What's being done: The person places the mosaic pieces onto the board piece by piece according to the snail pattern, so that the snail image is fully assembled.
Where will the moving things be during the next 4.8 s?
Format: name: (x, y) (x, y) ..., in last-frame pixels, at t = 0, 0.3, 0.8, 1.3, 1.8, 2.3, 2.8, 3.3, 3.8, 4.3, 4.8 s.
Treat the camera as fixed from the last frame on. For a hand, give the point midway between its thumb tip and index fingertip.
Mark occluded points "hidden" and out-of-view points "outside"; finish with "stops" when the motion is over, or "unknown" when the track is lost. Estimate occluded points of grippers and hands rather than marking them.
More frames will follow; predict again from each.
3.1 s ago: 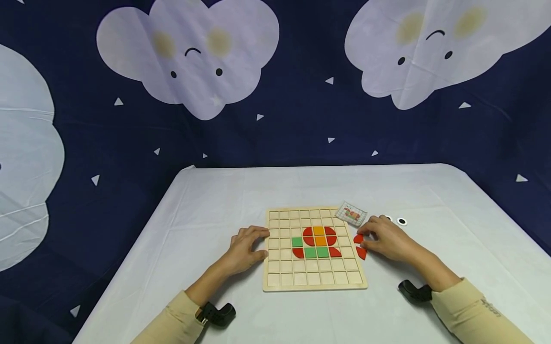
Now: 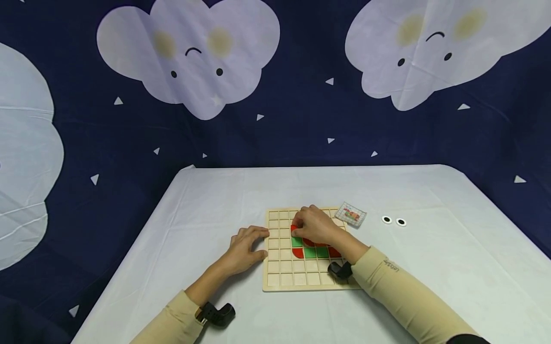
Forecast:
red quarter-circle mosaic piece: (362, 255) (362, 255) (362, 255) (362, 255) (362, 255) (362, 254) (363, 256) (357, 247) (309, 227) (284, 226) (284, 231)
right hand: (293, 232) (293, 233) (294, 230) (335, 226) (364, 249) (362, 254) (366, 257) (361, 247) (313, 228) (287, 227) (287, 232)

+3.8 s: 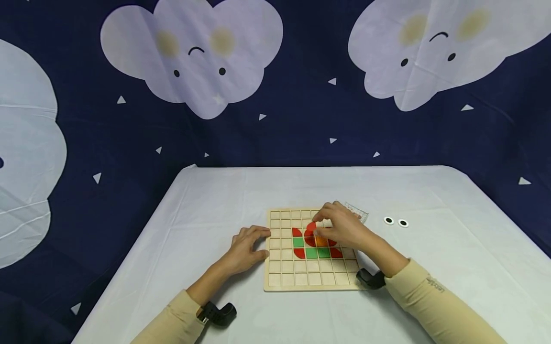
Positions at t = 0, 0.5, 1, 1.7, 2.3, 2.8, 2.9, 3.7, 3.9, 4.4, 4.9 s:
red quarter-circle mosaic piece: (311, 227) (285, 226) (286, 231) stops
black and white eye piece: (404, 223) (404, 223) (404, 223) (404, 223) (404, 223) (404, 223) (403, 223) (403, 222) (403, 222) (399, 219) (344, 208)
right hand: (315, 229) (289, 227) (289, 233) (288, 235) (313, 213) (384, 212) (392, 213) (403, 223) (403, 224) (399, 220) (345, 209)

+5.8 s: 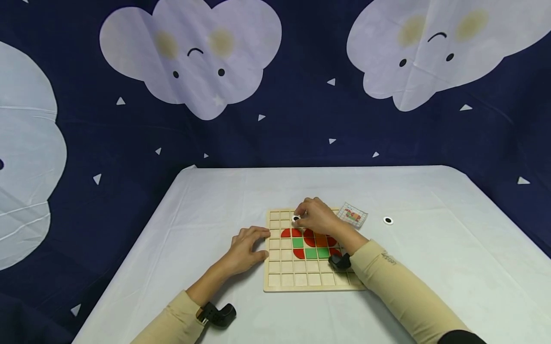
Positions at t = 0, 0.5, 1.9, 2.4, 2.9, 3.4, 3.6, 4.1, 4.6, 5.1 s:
black and white eye piece: (388, 221) (388, 221) hidden hidden (388, 220) (388, 219) (389, 219) (363, 210) (308, 210) (286, 216)
right hand: (295, 222) (293, 224) (341, 204) (382, 212) (389, 220) (389, 221) (390, 221) (364, 212) (309, 212) (286, 219)

